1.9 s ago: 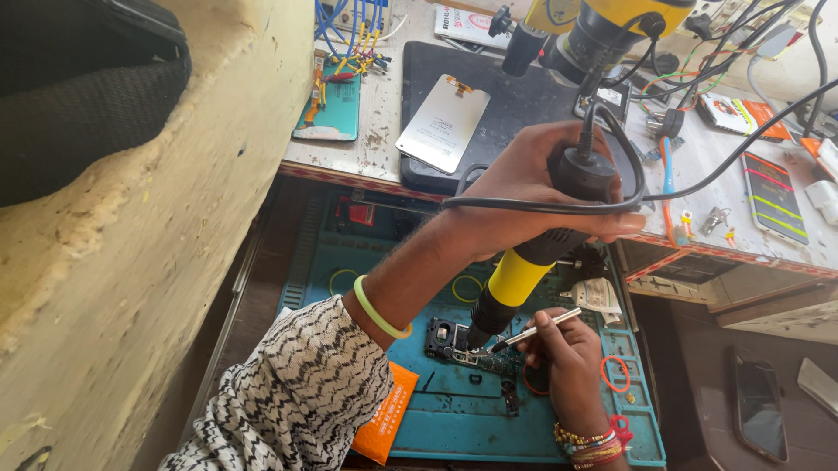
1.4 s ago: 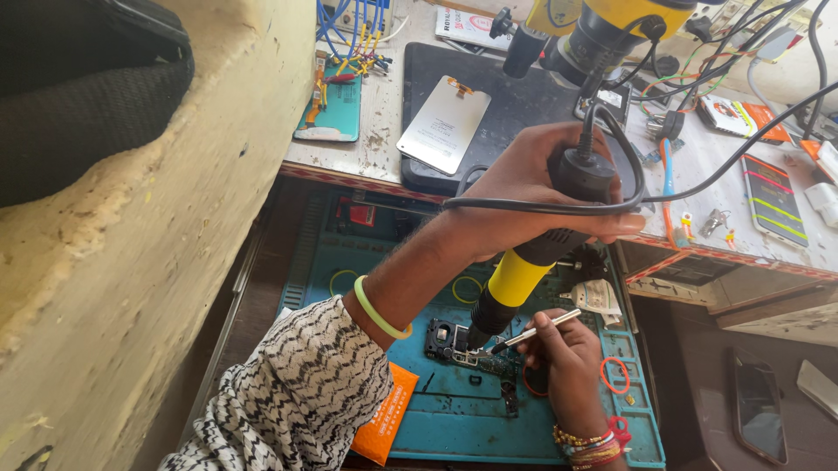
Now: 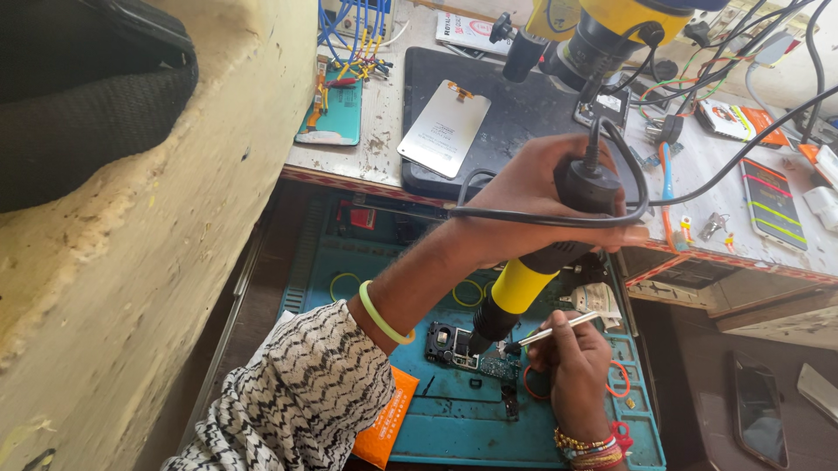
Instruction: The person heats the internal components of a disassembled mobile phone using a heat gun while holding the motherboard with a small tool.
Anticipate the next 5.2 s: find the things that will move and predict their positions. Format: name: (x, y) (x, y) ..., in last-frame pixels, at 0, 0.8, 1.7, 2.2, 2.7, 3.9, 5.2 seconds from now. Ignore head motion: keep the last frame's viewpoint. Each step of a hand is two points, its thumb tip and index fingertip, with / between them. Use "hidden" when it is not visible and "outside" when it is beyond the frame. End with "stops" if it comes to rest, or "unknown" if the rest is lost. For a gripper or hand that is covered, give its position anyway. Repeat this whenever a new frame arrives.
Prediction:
yellow and black heat gun: (530, 272) (527, 265) (519, 256) stops
left hand: (627, 246)/(618, 199) (630, 235)/(612, 192) (624, 220)/(600, 182) (629, 225)/(606, 184) (622, 221)/(598, 184) (619, 228)/(602, 183) (625, 229)/(611, 187)
right hand: (561, 314)/(546, 327) (567, 319)/(548, 325) (542, 321)/(531, 331) (540, 321)/(534, 335) (553, 325)/(547, 327) (547, 324)/(542, 338) (541, 329)/(536, 339)

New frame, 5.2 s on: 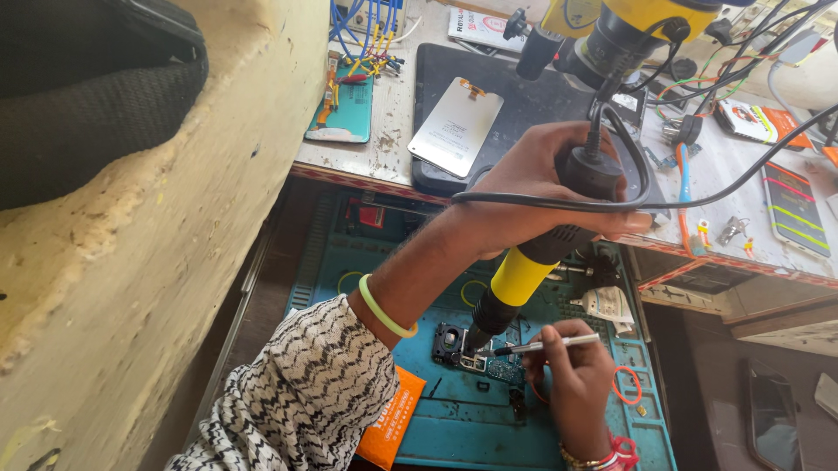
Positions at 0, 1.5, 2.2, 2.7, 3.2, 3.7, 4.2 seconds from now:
thin silver blade tool: (546, 344) (539, 336) (534, 336) (547, 337) (541, 337) (540, 337) (571, 344)
left hand: (637, 230)/(623, 187) (630, 225)/(615, 182) (632, 226)/(618, 183) (633, 223)/(612, 180) (629, 225)/(610, 179) (627, 228)/(608, 181) (631, 215)/(610, 173)
right hand: (549, 330)/(543, 341) (543, 323)/(560, 320) (538, 322)/(552, 320) (554, 323)/(571, 319) (544, 325)/(563, 318) (543, 324)/(558, 318) (577, 330)/(617, 319)

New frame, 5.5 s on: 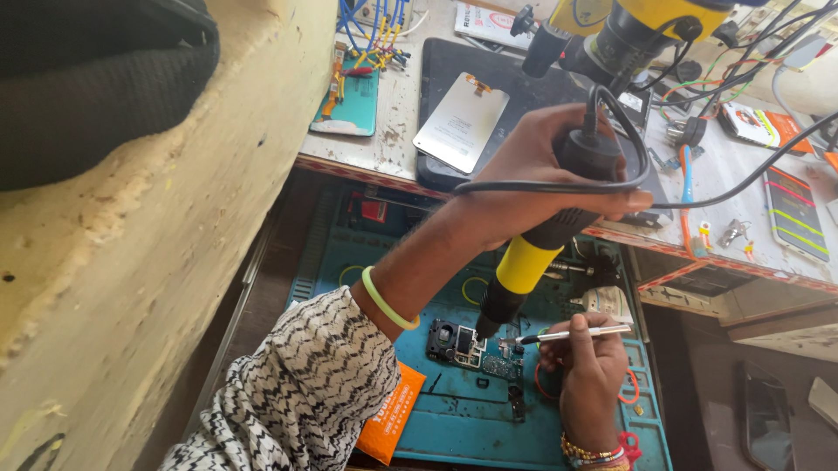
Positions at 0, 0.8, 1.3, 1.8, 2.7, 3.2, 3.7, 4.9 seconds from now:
thin silver blade tool: (571, 335) (557, 334) stops
left hand: (638, 208)/(616, 167) (635, 206)/(612, 165) (636, 204)/(612, 166) (629, 188)/(608, 144) (629, 199)/(603, 158) (628, 196)/(604, 157) stops
right hand: (580, 316)/(570, 327) (562, 320)/(551, 323) stops

